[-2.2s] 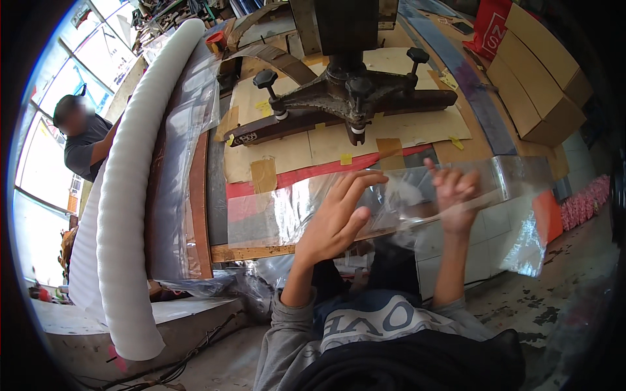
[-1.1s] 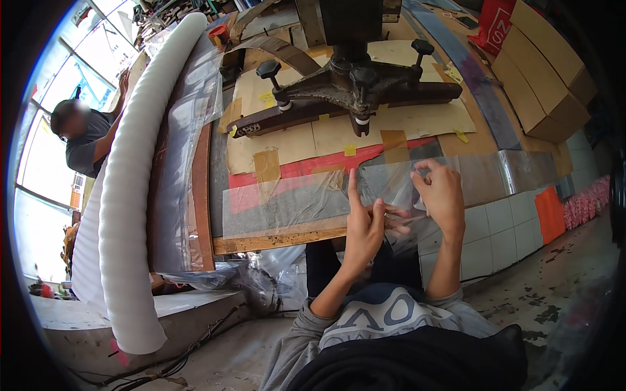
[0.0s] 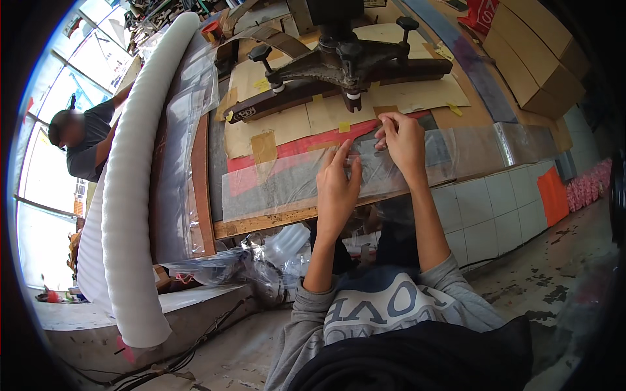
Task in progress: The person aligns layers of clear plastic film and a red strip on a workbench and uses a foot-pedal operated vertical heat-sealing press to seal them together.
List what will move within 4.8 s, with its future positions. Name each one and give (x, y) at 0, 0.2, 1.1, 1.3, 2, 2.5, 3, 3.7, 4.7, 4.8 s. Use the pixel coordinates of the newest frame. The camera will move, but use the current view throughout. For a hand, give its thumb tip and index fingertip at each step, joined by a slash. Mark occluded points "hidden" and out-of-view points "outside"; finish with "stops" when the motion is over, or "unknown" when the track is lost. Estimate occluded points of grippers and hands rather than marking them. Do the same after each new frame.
left hand: (355, 160)/(348, 142) (357, 160)/(350, 143) (344, 152)/(340, 132) (344, 152)/(340, 132) (344, 156)/(341, 134) (345, 155)/(342, 133) (346, 153)/(341, 132) (356, 164)/(347, 139) stops

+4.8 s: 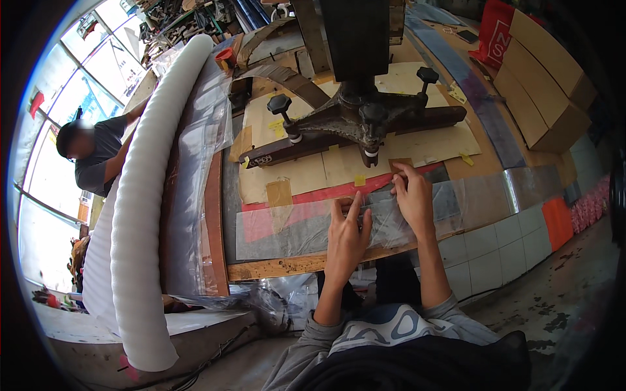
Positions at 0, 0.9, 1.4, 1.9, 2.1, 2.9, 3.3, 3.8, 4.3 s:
thin clear plastic film piece: (383, 213) (399, 211) (398, 210) (397, 210) (397, 210) (398, 212) (401, 217) (392, 218) (387, 214)
left hand: (366, 213)/(360, 192) (381, 237)/(391, 231) (383, 239)/(393, 235) (382, 241)/(393, 233) (382, 242)/(393, 233) (383, 242)/(394, 236) (382, 239)/(392, 233) (371, 213)/(375, 199) (369, 205)/(370, 195)
right hand: (396, 176)/(395, 165) (403, 162)/(403, 146) (393, 172)/(385, 152) (392, 173)/(390, 161) (390, 168)/(391, 155) (398, 164)/(398, 157) (405, 182)/(403, 182) (396, 187)/(390, 168) (393, 179)/(387, 162)

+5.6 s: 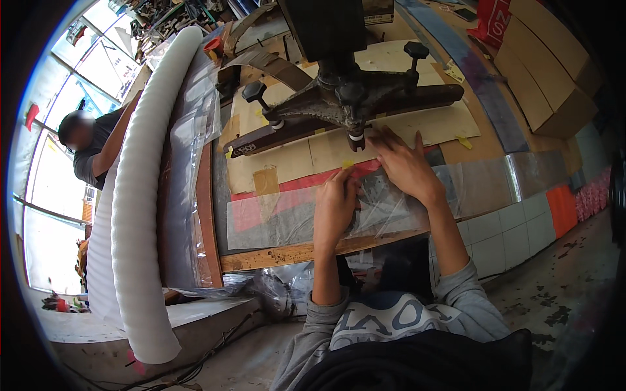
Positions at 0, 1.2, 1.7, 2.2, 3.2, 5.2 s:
left hand: (352, 181)/(354, 169) (351, 180)/(346, 165) (346, 183)/(344, 161) (348, 181)/(341, 159) (344, 182)/(341, 158) (355, 193)/(350, 173)
right hand: (385, 155)/(375, 138) (378, 169)/(379, 144) (377, 165)/(379, 142) unknown

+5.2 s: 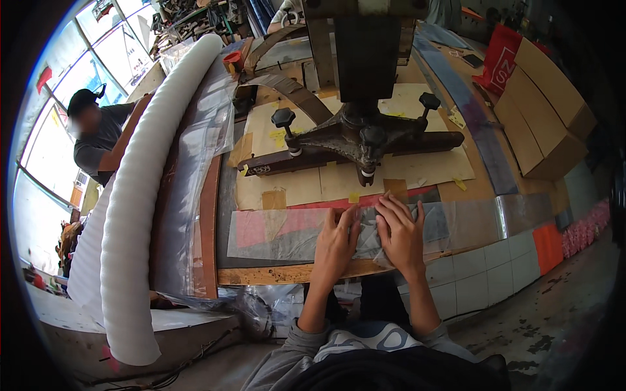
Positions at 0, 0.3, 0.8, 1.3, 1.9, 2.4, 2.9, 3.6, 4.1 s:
long clear plastic film strip: (374, 233) (374, 233) (374, 233) (374, 233) (374, 233) (374, 233) (374, 233) (388, 230) (388, 231)
thin clear plastic film piece: (372, 235) (373, 234) (372, 234) (373, 235) (374, 235) (384, 237) (392, 243) (411, 249) hidden
left hand: (357, 223)/(355, 204) (359, 223)/(356, 205) (360, 223)/(357, 207) (360, 223)/(356, 205) (359, 222)/(355, 204) (359, 223)/(362, 216) (374, 281)/(383, 266) (258, 230)/(229, 217) (350, 225)/(347, 198)

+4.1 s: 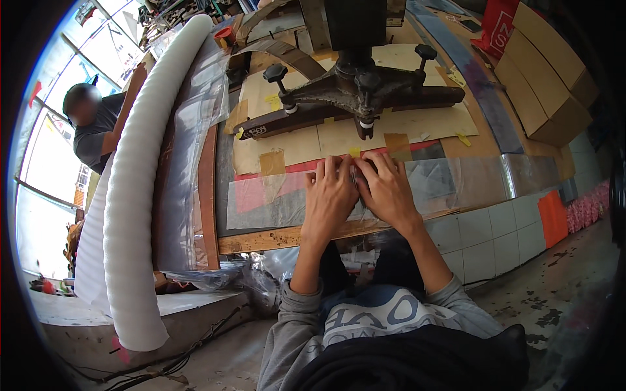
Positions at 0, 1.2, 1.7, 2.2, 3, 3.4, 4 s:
thin clear plastic film piece: hidden hidden hidden hidden (328, 221) (445, 206) (449, 170)
left hand: (351, 186)/(347, 158) (236, 204)/(224, 203) (317, 238)/(311, 239) (236, 219)/(271, 229) (279, 199)/(279, 191) (317, 215)/(317, 198) (403, 199)/(403, 171)
right hand: (360, 181)/(360, 159) (357, 179)/(361, 170) (412, 196)/(416, 181) (307, 212)/(301, 195) (310, 222)/(305, 212) (509, 151)/(504, 148) (457, 123)/(450, 106)

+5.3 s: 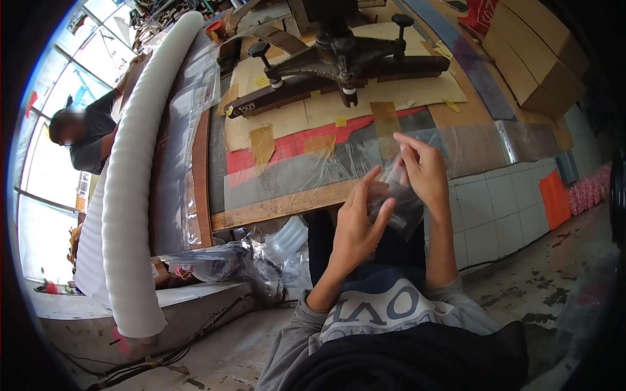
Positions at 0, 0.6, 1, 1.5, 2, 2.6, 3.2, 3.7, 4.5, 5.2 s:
thin clear plastic film piece: (396, 191) (378, 175) (374, 171) (373, 168) (370, 168) (370, 165) (371, 166) (369, 161) (368, 156) (369, 156)
left hand: (384, 198)/(375, 164) (350, 151)/(346, 132) (343, 143)/(342, 124) (345, 138)/(344, 123) (340, 134)/(342, 126) (339, 128)/(341, 120) (338, 128)/(340, 120) (341, 126)/(341, 119) (344, 131)/(342, 124) (346, 134)/(341, 123)
right hand: (401, 146)/(394, 138) (378, 115)/(377, 108) (376, 114)/(375, 106) (381, 121)/(379, 113) (378, 117)/(377, 108) (378, 115)/(377, 107) unknown

